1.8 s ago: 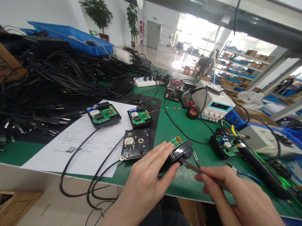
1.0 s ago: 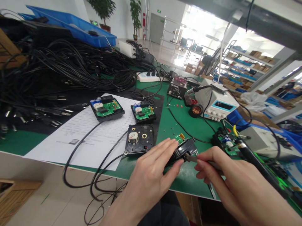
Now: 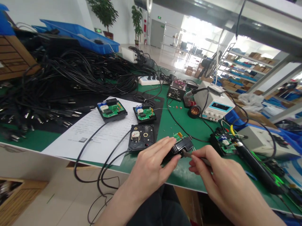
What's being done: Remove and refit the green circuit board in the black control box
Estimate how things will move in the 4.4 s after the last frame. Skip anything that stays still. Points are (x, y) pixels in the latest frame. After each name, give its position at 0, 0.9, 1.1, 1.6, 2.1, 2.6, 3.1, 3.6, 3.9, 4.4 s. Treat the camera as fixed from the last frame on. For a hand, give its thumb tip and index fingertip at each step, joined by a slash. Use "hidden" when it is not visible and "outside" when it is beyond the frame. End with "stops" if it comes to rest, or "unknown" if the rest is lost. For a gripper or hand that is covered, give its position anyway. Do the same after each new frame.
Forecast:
black control box with green circuit board fitted: (180, 146) (180, 146) (180, 145) (180, 146) (186, 151) (185, 160) (185, 159) (189, 139) stops
small flat metal wrench: (196, 158) (198, 164) (196, 161) (195, 170) (203, 163) (209, 157) stops
left hand: (177, 158)/(179, 141) (176, 156)/(178, 140) (176, 157)/(178, 140) (176, 157)/(178, 140) (177, 164)/(186, 149) (171, 176)/(181, 169) (182, 172)/(175, 142) (186, 151)/(188, 130) (158, 148)/(151, 127) (146, 146)/(141, 120)
right hand: (199, 161)/(195, 165) (198, 168)/(197, 164) (197, 158)/(193, 165) (193, 174)/(190, 168) unknown

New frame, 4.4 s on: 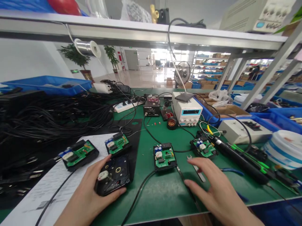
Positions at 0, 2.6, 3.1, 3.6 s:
black control box with brass rings: (114, 175) hidden hidden (158, 187)
green circuit board: hidden (290, 173) (298, 169) (238, 172)
right hand: (188, 179)/(188, 161) (281, 170)/(288, 164) (301, 174)/(299, 172) (258, 173)/(241, 167)

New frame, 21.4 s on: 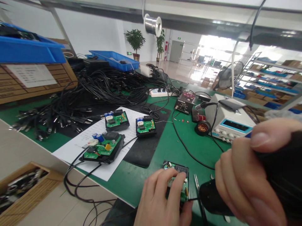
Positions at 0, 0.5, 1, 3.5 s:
black electric screwdriver: (255, 179) (233, 190) (218, 195) (296, 213)
left hand: (178, 194)/(184, 175) (184, 203)/(178, 168) (178, 224)/(171, 159) (170, 203)/(169, 159)

